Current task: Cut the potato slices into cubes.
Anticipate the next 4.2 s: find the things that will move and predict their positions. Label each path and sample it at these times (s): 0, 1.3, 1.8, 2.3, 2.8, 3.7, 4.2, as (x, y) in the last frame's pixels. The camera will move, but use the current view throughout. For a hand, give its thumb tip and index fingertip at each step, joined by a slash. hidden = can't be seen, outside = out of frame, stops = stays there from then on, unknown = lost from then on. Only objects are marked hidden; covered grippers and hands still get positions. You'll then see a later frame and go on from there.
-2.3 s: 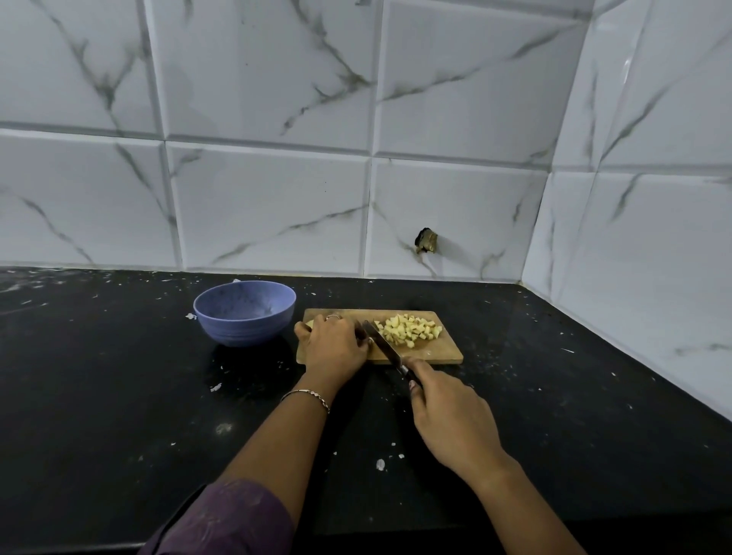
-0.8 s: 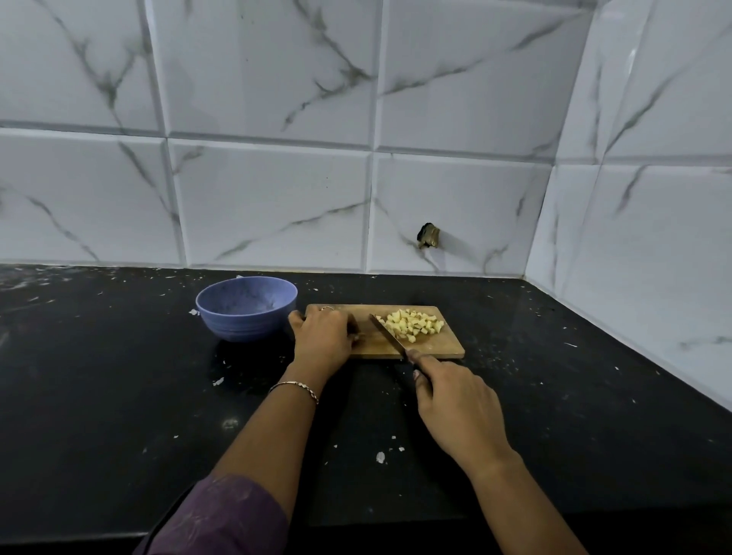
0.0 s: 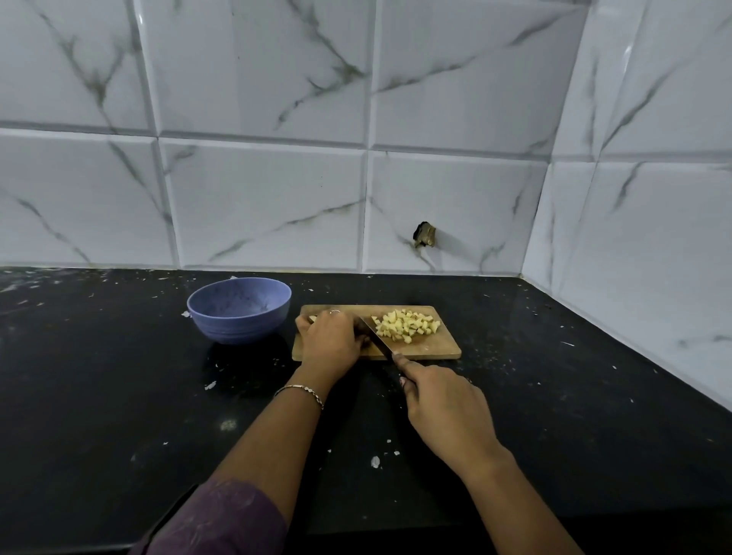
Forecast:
left hand: (362, 330)/(357, 327) (363, 330)/(360, 331) (367, 330)/(362, 329) (341, 319)/(336, 316) (292, 324)/(310, 310) (330, 329)/(313, 325) (339, 330)/(323, 320)

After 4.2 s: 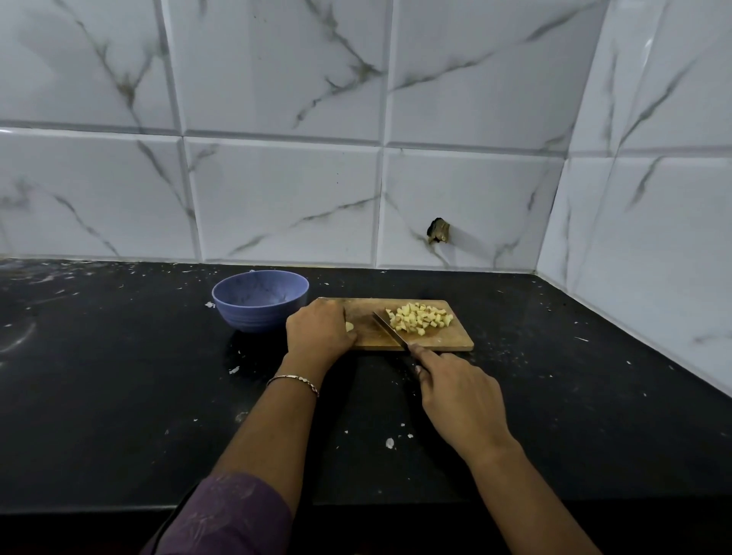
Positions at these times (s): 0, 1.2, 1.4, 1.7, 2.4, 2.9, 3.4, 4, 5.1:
pale yellow potato slice: (349, 327) (381, 334) (384, 332) stops
left hand: (355, 321)/(340, 312) (365, 327)/(370, 310) (374, 330)/(370, 323) (381, 332)/(378, 316) (384, 325)/(378, 316) (382, 328)/(372, 323) (384, 325)/(371, 325) (381, 326)/(369, 322) (379, 324)/(372, 312)
right hand: (417, 355)/(411, 323) (423, 353)/(420, 321) (423, 354)/(420, 322) (422, 353)/(419, 323) (421, 353)/(418, 323) (416, 354)/(410, 320) (411, 354)/(402, 322) (404, 365)/(392, 325) (422, 349)/(421, 318)

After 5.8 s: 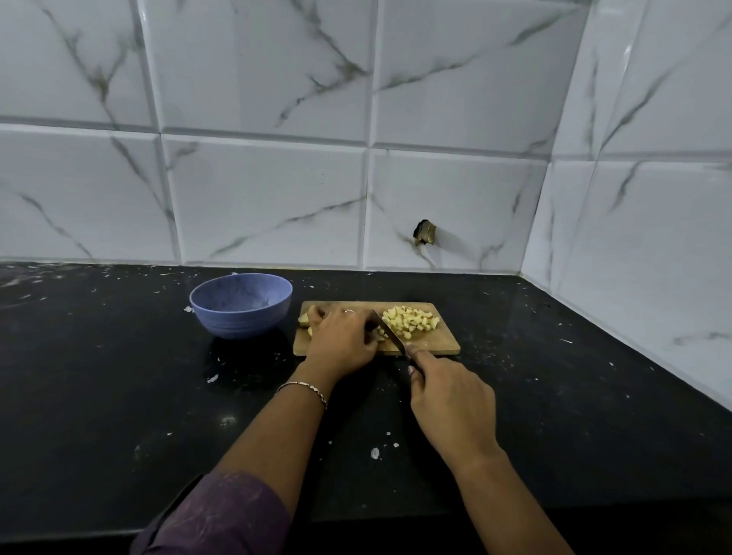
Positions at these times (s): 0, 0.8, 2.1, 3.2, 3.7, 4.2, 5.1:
dark-handled kitchen knife: (397, 342) (399, 342) (399, 342) (387, 352) (381, 358) (383, 353) (388, 353)
pale yellow potato slice: (379, 334) (382, 336) (371, 337) (366, 338) (367, 338) (367, 337) (352, 336)
left hand: (373, 331)/(376, 321) (380, 333)/(371, 328) (356, 333)/(354, 335) (356, 334)/(352, 341) (359, 333)/(355, 336) (356, 330)/(357, 327) (343, 335)/(345, 330)
right hand: (410, 355)/(410, 324) (415, 355)/(411, 324) (409, 359)/(405, 330) (403, 379)/(400, 335) (396, 380)/(388, 341) (398, 374)/(394, 334) (403, 372)/(401, 331)

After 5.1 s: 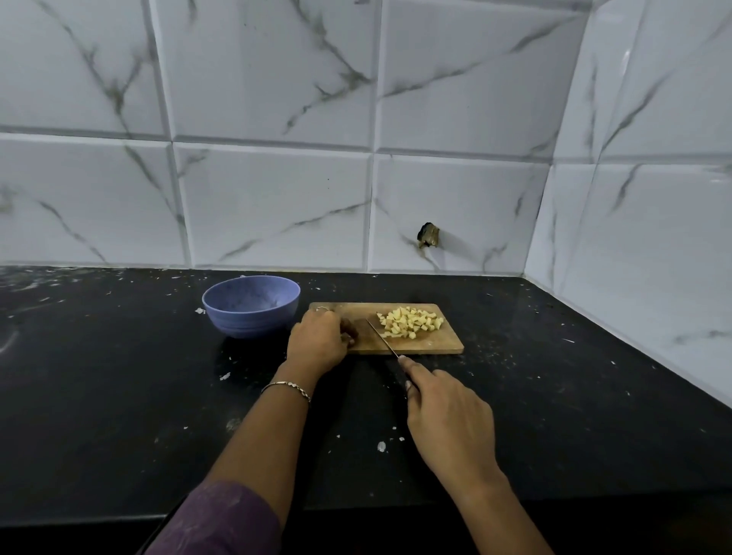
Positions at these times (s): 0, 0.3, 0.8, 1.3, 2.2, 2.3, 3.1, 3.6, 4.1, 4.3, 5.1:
pale yellow potato slice: (358, 336) (353, 336) (364, 338) (365, 340) (372, 338) (372, 337) hidden hidden (372, 336) (377, 338) hidden
left hand: (349, 335)/(351, 330) (353, 330)/(341, 325) (364, 330)/(360, 324) (354, 331)/(350, 324) (364, 332)/(355, 324) (363, 332)/(358, 326) (365, 330)/(357, 326) (367, 329)/(362, 326) (358, 328)/(358, 321) (329, 320)/(341, 308) (313, 316)/(311, 315)

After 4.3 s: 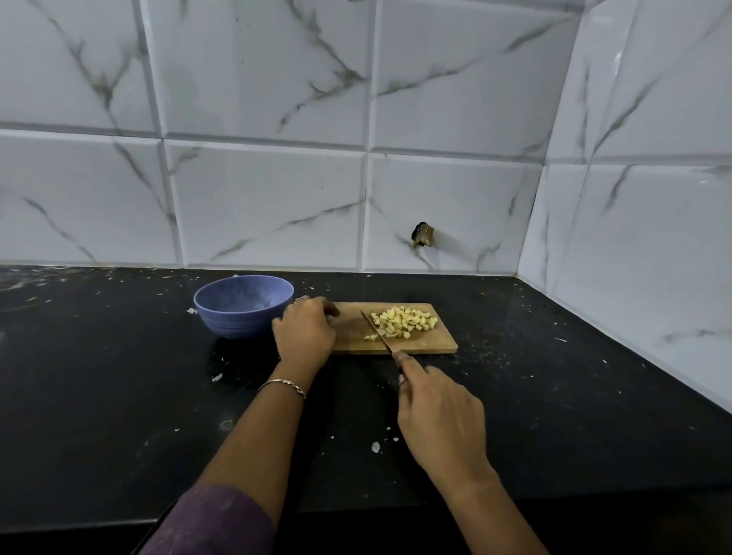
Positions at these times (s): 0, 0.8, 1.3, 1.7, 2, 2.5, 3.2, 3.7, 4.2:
round potato slice with skin: hidden (323, 334) (326, 331) (345, 325) (344, 322) (347, 322) (359, 332) stops
left hand: (322, 320)/(335, 307) (306, 316)/(304, 314) (339, 336)/(311, 322) (345, 333)/(336, 315) (346, 328)/(343, 316) (344, 329)/(346, 315) (358, 339)/(348, 321) (351, 341)/(359, 315) (356, 341)/(349, 321)

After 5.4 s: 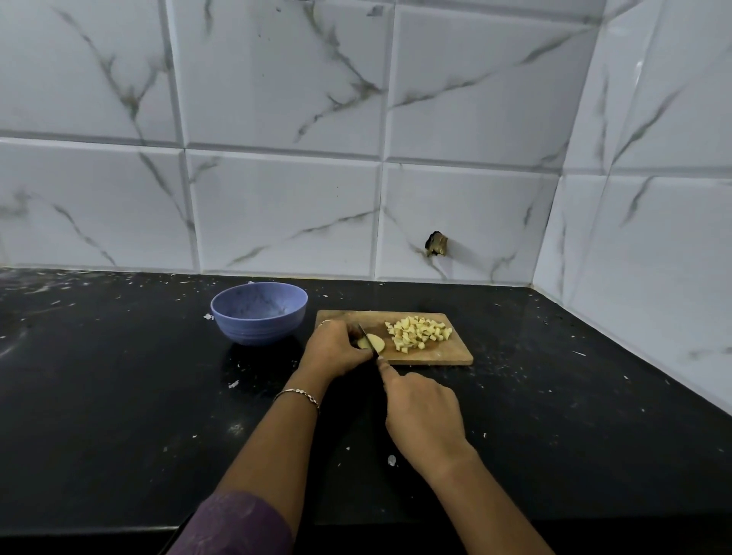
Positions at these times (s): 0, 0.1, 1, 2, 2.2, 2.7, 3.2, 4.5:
dark-handled kitchen knife: (375, 351) (378, 352) (402, 356) (390, 353) (389, 356) (390, 357) (384, 352) (411, 354)
left hand: (370, 348)/(364, 343) (373, 347)/(365, 343) (371, 343)/(347, 320) (377, 345)/(371, 334) (378, 344)/(373, 333) (377, 347)/(370, 335) (377, 344)/(369, 331) (382, 347)/(376, 319)
right hand: (393, 387)/(381, 335) (396, 381)/(385, 335) (417, 374)/(416, 336) (402, 383)/(394, 339) (405, 395)/(395, 341) (405, 380)/(402, 338) (402, 388)/(392, 338) (425, 375)/(424, 337)

